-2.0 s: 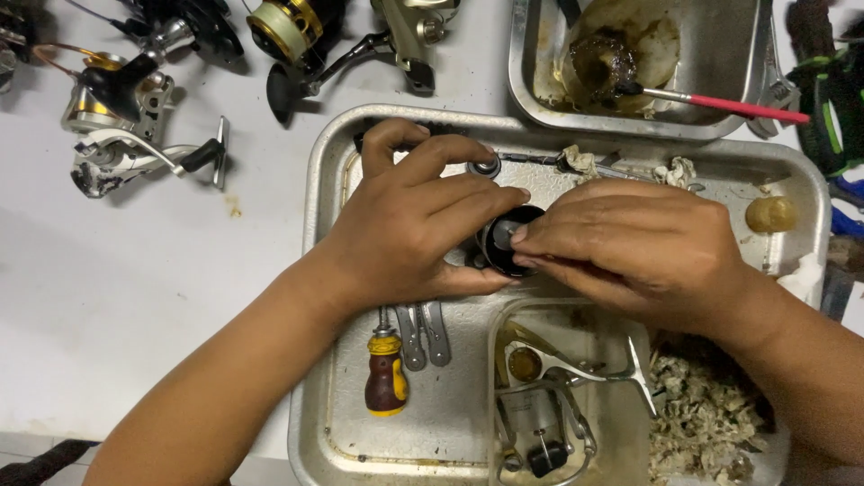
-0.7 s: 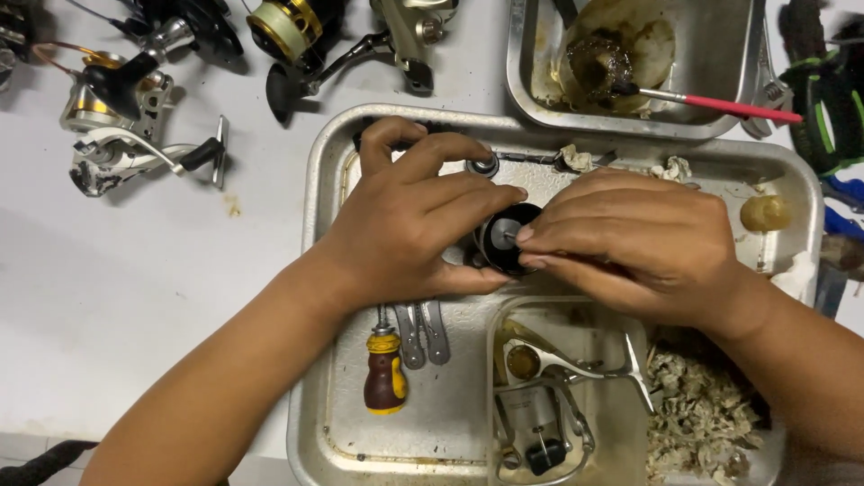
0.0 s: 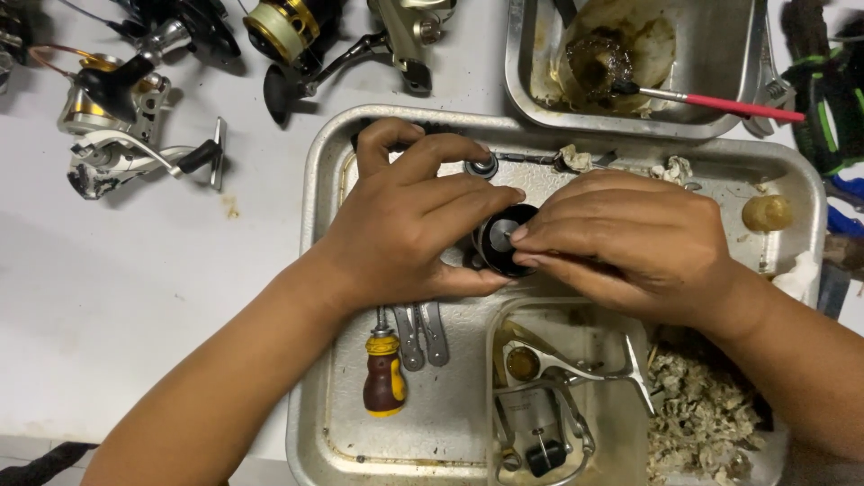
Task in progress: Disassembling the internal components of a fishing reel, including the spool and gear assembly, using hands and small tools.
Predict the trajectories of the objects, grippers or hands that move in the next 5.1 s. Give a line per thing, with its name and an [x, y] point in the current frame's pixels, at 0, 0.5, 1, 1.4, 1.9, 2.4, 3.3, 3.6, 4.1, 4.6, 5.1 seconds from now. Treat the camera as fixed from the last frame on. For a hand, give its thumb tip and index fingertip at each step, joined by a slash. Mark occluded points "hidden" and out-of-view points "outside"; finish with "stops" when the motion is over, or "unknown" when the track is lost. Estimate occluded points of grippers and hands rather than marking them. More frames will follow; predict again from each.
black round drag knob: [506, 240] [506, 240] [515, 236] [500, 198] [498, 193] [498, 198] [499, 207] [501, 210] [502, 212] stops
wooden toothpick: [508, 235] [506, 235] [559, 235] [574, 256] [587, 275] hidden hidden [624, 297] stops
metal hex nut with spring: hidden hidden hidden [562, 236] [562, 236] [558, 236] [592, 198] [578, 193] [584, 177] [574, 181] [580, 186]
left hand: [531, 269]/[516, 197] [531, 269]/[516, 196] [522, 264]/[512, 191] [511, 239]/[491, 156] [505, 232]/[488, 154] [504, 238]/[487, 160] [499, 250]/[497, 166] [498, 259]/[500, 169] [497, 260]/[502, 174] [496, 261]/[503, 179] [493, 267]/[502, 169]
right hand: [513, 269]/[518, 243] [513, 267]/[516, 243] [593, 246]/[603, 217] [585, 292]/[558, 271] [610, 280]/[589, 261] [557, 252]/[567, 227] [590, 217]/[582, 182] [579, 211]/[569, 171] [587, 197]/[579, 157] [582, 203]/[568, 161] [588, 206]/[580, 165]

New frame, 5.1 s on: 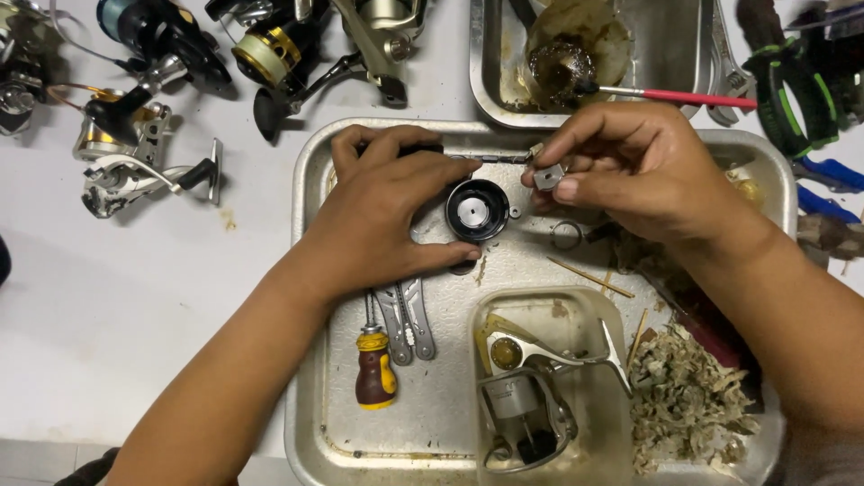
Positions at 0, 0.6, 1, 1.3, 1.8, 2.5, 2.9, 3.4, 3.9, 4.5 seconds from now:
black round drag knob: [477, 211] [502, 210] stops
metal hex nut with spring: [548, 177] [559, 172] [558, 179] [552, 182] [536, 211] [532, 218] [530, 228] [550, 218] [552, 206] [531, 217]
brown ring-shaped cup: [463, 266] [463, 266] [463, 266] [463, 266] [463, 266] [463, 266] [463, 266] [478, 253] [524, 226] [522, 223]
left hand: [475, 260]/[476, 166] [442, 283]/[425, 236] [446, 273]/[425, 243] [457, 240]/[432, 215] [460, 206]/[456, 168] [467, 284]/[435, 243] [469, 276]/[440, 249] [471, 281]/[474, 233] [521, 253]/[527, 210] [526, 253]/[530, 204]
right hand: [557, 195]/[547, 158] [571, 184]/[554, 153] [575, 187]/[544, 165] [561, 198]/[542, 175] [530, 230]/[532, 190] [528, 233]/[521, 206] [530, 240]/[518, 217] [549, 238]/[540, 201] [550, 226]/[550, 191] [539, 228]/[528, 197]

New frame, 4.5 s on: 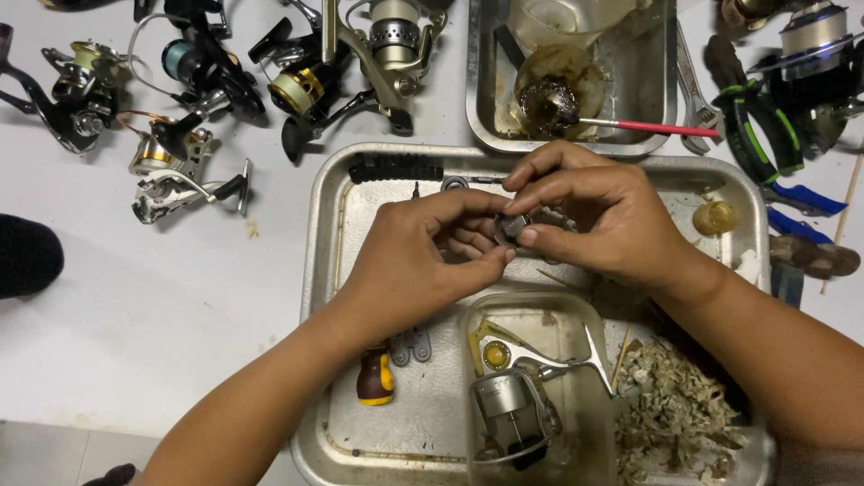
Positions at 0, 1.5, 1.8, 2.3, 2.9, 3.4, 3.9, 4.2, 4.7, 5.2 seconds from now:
metal hex nut with spring: [513, 225] [541, 191] [531, 193] [525, 202] [505, 239] [502, 238] [505, 241] [500, 236] [500, 234] [496, 229]
left hand: [508, 256]/[513, 215] [499, 263]/[501, 212] [495, 261]/[498, 211] [494, 262]/[497, 216] [505, 270]/[496, 233] [504, 271]/[497, 232] [505, 276]/[495, 234] [500, 271]/[492, 225] [492, 263]/[495, 219] [493, 259]/[500, 207]
right hand: [520, 235]/[510, 208] [553, 195]/[547, 177] [545, 198]/[539, 183] [535, 210]/[536, 190] [512, 241]/[510, 225] [507, 244]/[508, 222] [510, 245]/[519, 231] [519, 228]/[509, 216] [523, 254]/[498, 209] [514, 245]/[504, 218]

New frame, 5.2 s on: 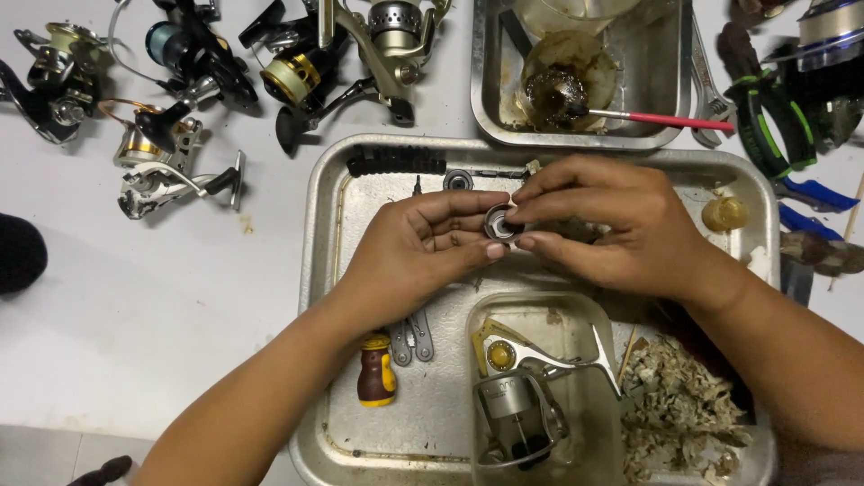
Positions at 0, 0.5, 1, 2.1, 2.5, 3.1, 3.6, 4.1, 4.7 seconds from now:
metal hex nut with spring: [504, 225] [505, 230] [506, 229] [498, 229] [499, 230] [498, 230] [502, 229] [512, 221] [521, 225]
brown ring-shaped cup: [504, 224] [506, 230] [507, 230] [499, 230] [500, 229] [498, 230] [502, 229] [512, 221] [521, 225]
left hand: [501, 257]/[507, 202] [503, 261]/[511, 206] [503, 262]/[513, 205] [504, 267]/[492, 219] [506, 269]/[490, 220] [505, 269]/[490, 219] [504, 266]/[498, 214] [501, 250]/[499, 194] [505, 243]/[518, 232]
right hand: [523, 242]/[512, 214] [524, 248]/[517, 226] [522, 248]/[524, 227] [518, 232]/[507, 224] [518, 231]/[504, 224] [517, 243]/[509, 221] [511, 251]/[507, 201] [522, 251]/[514, 190] [518, 251]/[508, 204]

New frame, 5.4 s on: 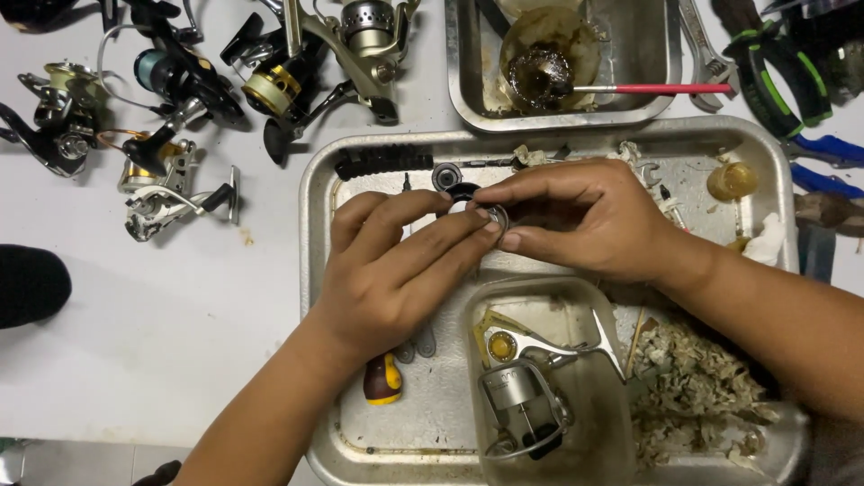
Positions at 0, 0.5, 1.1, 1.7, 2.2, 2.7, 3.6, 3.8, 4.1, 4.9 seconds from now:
metal hex nut with spring: [495, 220] [495, 214] [500, 220] [498, 222] [497, 226] [497, 227] [485, 219] [482, 218] [476, 218] [470, 218]
brown ring-shaped cup: [495, 220] [495, 215] [500, 221] [498, 224] [497, 228] [497, 228] [487, 219] [482, 218] [476, 218] [471, 218]
left hand: [475, 241]/[488, 226] [467, 240]/[489, 222] [485, 249]/[493, 231] [480, 254]/[492, 234] [480, 258]/[491, 238] [473, 249]/[489, 240] [465, 238]/[463, 172] [472, 250]/[473, 188] [471, 251]/[472, 189] [477, 251]/[478, 197]
right hand: [505, 247]/[481, 197] [509, 239]/[482, 188] [515, 235]/[490, 198] [515, 237]/[489, 200] [513, 242]/[489, 204] [516, 238]/[487, 201] [513, 227]/[480, 190] [509, 230]/[480, 186] [502, 232]/[482, 185] [479, 232]/[474, 210]

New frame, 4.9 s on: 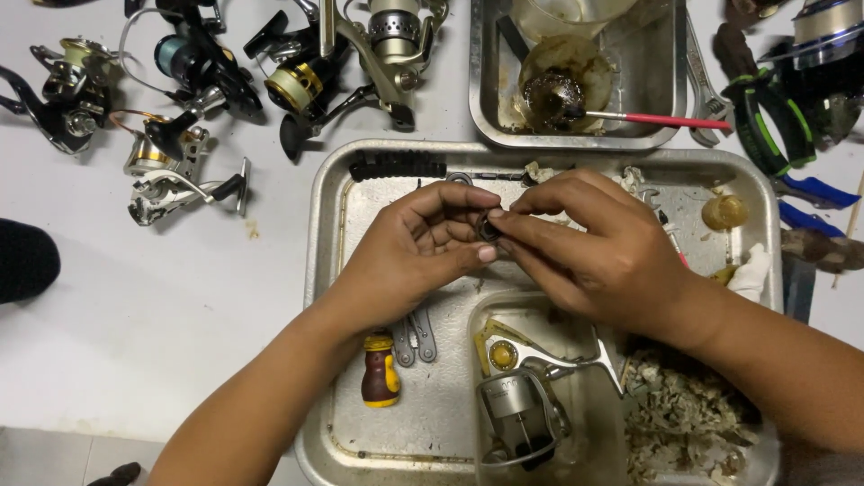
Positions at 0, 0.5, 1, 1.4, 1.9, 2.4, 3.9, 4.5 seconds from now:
metal hex nut with spring: [490, 225] [491, 231] [504, 246] [521, 239] [517, 233] [508, 247] [510, 254] [504, 255]
brown ring-shaped cup: [490, 225] [492, 229] [500, 232] [508, 251] [509, 253] [506, 255] [510, 257] [504, 255]
left hand: [494, 258]/[497, 206] [495, 262]/[498, 207] [496, 266]/[499, 214] [503, 272]/[506, 232] [498, 267]/[506, 231] [501, 273]/[506, 232] [505, 281]/[510, 240] [497, 264]/[504, 237]
right hand: [499, 239]/[498, 217] [502, 244]/[505, 223] [515, 246]/[519, 237] [534, 237]/[536, 229] [532, 238]/[525, 215] [526, 255]/[516, 239] [518, 256]/[512, 223] [514, 258]/[504, 222]

